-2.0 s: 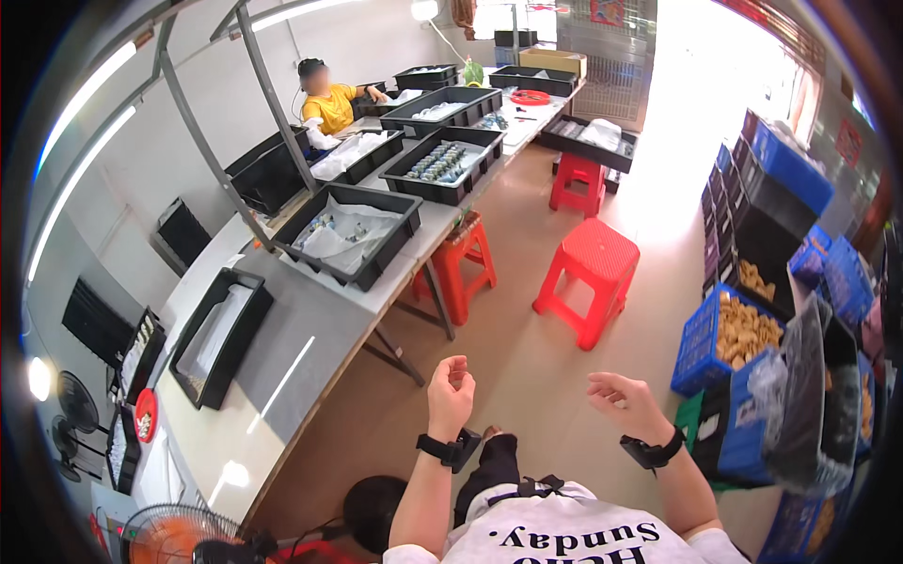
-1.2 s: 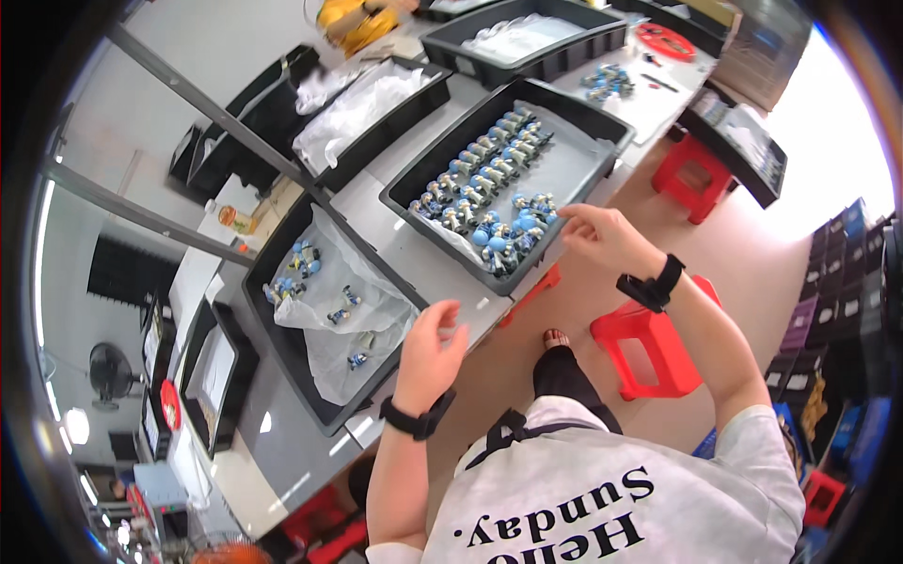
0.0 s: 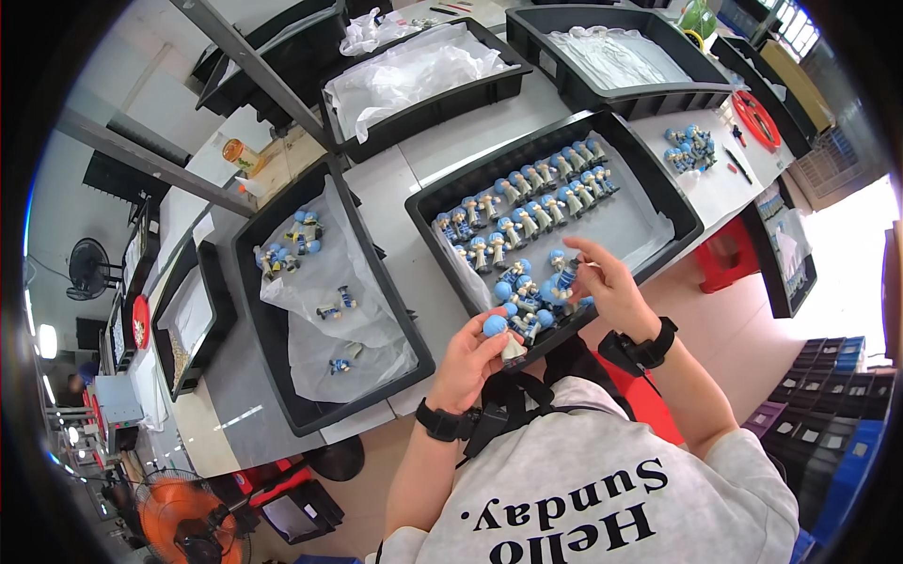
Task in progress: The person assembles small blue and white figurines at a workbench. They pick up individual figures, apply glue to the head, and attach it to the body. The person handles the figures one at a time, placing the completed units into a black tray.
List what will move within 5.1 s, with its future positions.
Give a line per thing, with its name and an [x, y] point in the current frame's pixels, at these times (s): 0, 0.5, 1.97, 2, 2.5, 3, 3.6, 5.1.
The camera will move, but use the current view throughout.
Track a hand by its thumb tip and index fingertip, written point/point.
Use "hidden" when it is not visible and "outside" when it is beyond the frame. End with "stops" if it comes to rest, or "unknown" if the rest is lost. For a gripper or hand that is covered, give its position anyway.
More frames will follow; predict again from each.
blue and white figurine: [502, 336] [525, 315] [621, 221] [622, 222] [628, 221] [639, 217] hidden hidden
left hand: [502, 333]/[506, 317] [539, 300]/[524, 291] [632, 230]/[617, 208] [633, 231]/[618, 208] [628, 227]/[615, 204] [635, 218]/[631, 207] [626, 215]/[621, 204] [611, 110]/[601, 113]
right hand: [578, 268]/[566, 245] [553, 254]/[533, 241] [630, 215]/[631, 206] [630, 215]/[631, 207] [703, 216]/[702, 214] [694, 252]/[697, 251] [699, 248]/[702, 249] [713, 65]/[713, 65]

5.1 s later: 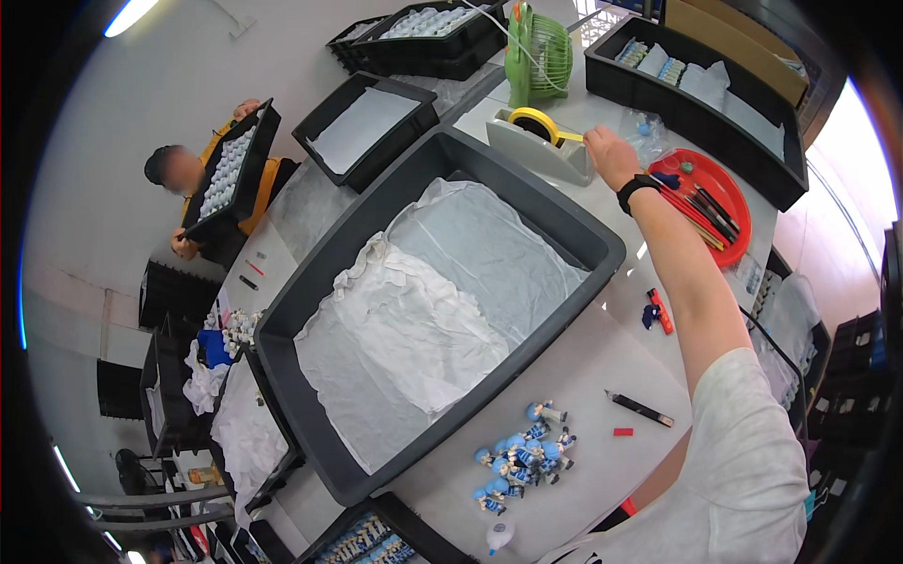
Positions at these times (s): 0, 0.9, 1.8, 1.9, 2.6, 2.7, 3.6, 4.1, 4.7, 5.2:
blue and white figurine: hidden [377, 562] outside outside outside stops
white glue bottle with blue tip: [499, 536] [499, 536] [503, 524] [507, 525] outside outside outside outside outside outside
left hand: outside outside/[362, 548] outside/[406, 563] outside/[408, 562] outside outside outside/[417, 563] outside/[418, 562] outside/[424, 562] outside
right hand: [589, 145]/[588, 141] [577, 314]/[567, 281] [522, 529]/[512, 496] [519, 525]/[510, 499] outside outside outside outside outside outside

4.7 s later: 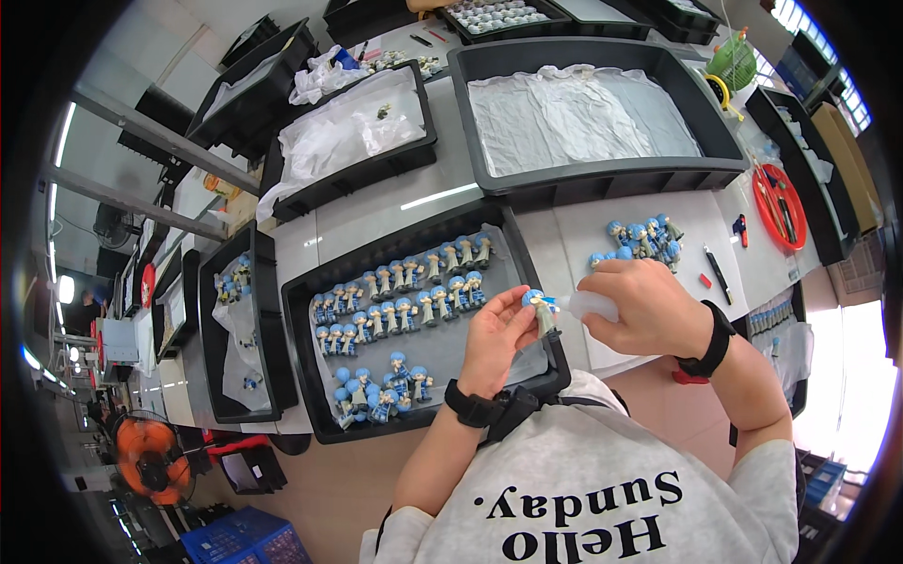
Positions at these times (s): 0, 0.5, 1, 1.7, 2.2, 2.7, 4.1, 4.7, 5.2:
blue and white figurine: [540, 310] [534, 309] [529, 312] [524, 318] [524, 319] [533, 311] [537, 309] stops
white glue bottle with blue tip: [588, 306] [591, 301] [588, 265] [558, 259] stops
left hand: [529, 307]/[530, 290] [519, 305]/[522, 289] [499, 297]/[516, 288] [495, 306]/[512, 289] [492, 311]/[512, 284] [504, 310]/[517, 285] [515, 302]/[526, 288] [515, 298]/[522, 289] [528, 312]/[524, 287]
right hand: [596, 318]/[593, 297] [596, 313]/[593, 295] [587, 278]/[580, 257] [553, 273]/[560, 253] [548, 274]/[557, 258] [567, 313]/[566, 276] [539, 335]/[543, 301] [544, 327]/[550, 299] [545, 332]/[550, 306]

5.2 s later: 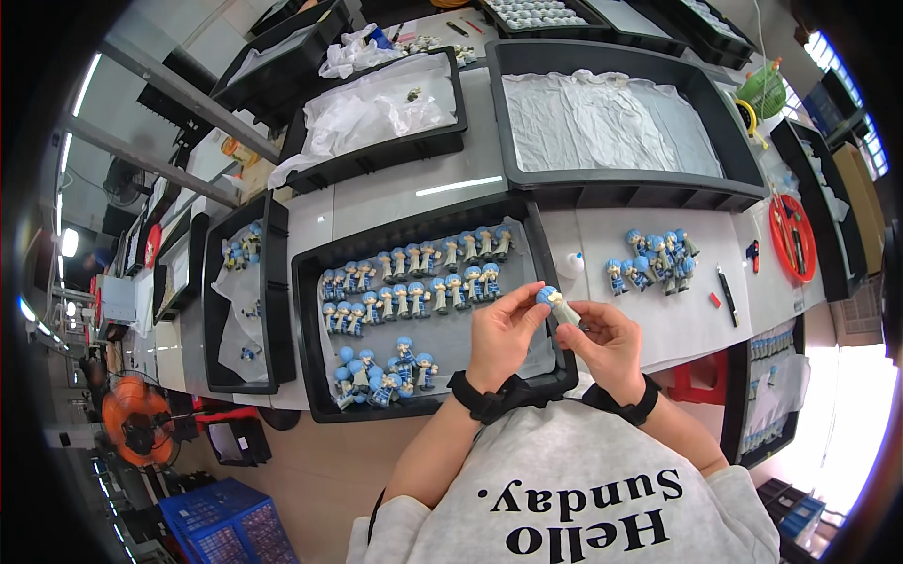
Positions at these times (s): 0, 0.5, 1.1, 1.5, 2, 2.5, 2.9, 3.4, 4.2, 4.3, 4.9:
blue and white figurine: [559, 306] [557, 310] [558, 317] [556, 326] [553, 328] [553, 328] [554, 315] [555, 306] stops
left hand: [546, 309]/[544, 284] [544, 310]/[543, 285] [530, 315]/[539, 297] [530, 327]/[541, 309] [529, 333]/[537, 312] [529, 334]/[537, 314] [529, 313]/[539, 292] [530, 297]/[541, 275] [546, 304]/[549, 280] [545, 303]/[548, 280] [539, 293]/[547, 275]

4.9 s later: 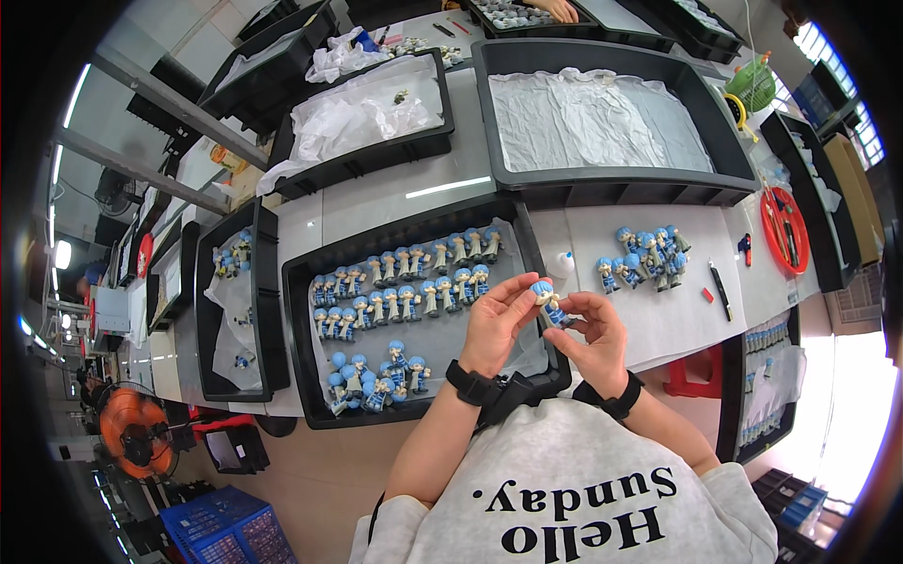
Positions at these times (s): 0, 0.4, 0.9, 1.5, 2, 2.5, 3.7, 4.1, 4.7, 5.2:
blue and white figurine: [608, 275] [608, 275] [608, 275] [608, 275] [608, 275] [608, 275] [585, 298] [582, 301] stops
left hand: [529, 293]/[537, 276] [530, 294]/[540, 275] [533, 294]/[546, 278] [537, 295]/[548, 283] [534, 307]/[542, 294] [558, 329]/[560, 308] [551, 314]/[554, 297] [552, 313]/[557, 299] stops
right hand: [549, 336]/[568, 297] [543, 343]/[564, 301] [564, 324]/[562, 293] [579, 314]/[564, 288] [577, 323]/[564, 293] [568, 342]/[565, 307] [590, 309]/[589, 289] [588, 312]/[588, 292] stops

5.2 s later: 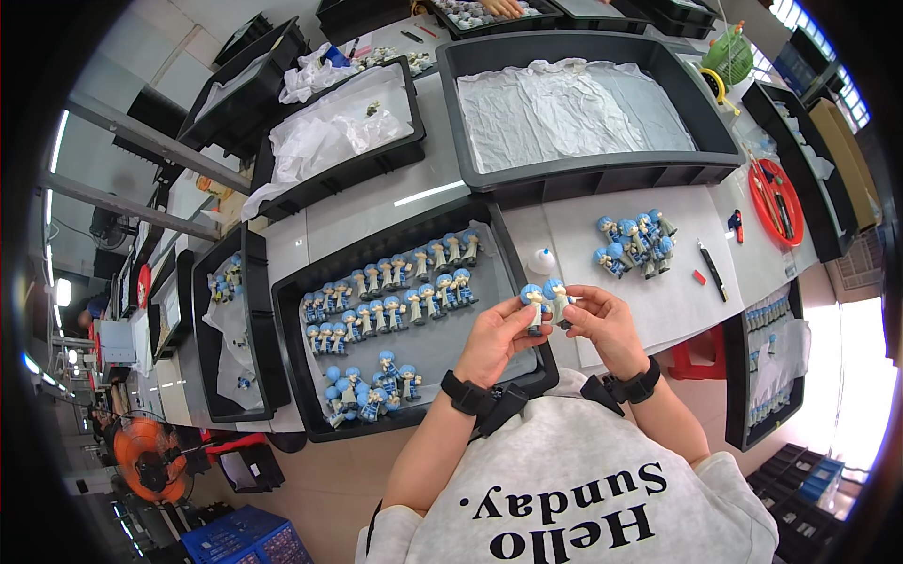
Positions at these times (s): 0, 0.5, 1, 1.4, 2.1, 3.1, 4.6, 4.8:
blue and white figurine: [535, 307] [535, 306] [536, 305] [540, 305] [559, 322] [563, 320] [552, 336] [552, 336]
blue and white figurine: [557, 300] [557, 302] [568, 293] [599, 290] [593, 281] stops
right hand: [569, 309]/[565, 291] [568, 311]/[565, 294] [570, 305]/[574, 285] [594, 295]/[605, 273] [571, 309]/[551, 304] [571, 309]/[586, 292] [561, 303]/[554, 310] [563, 303]/[556, 309]

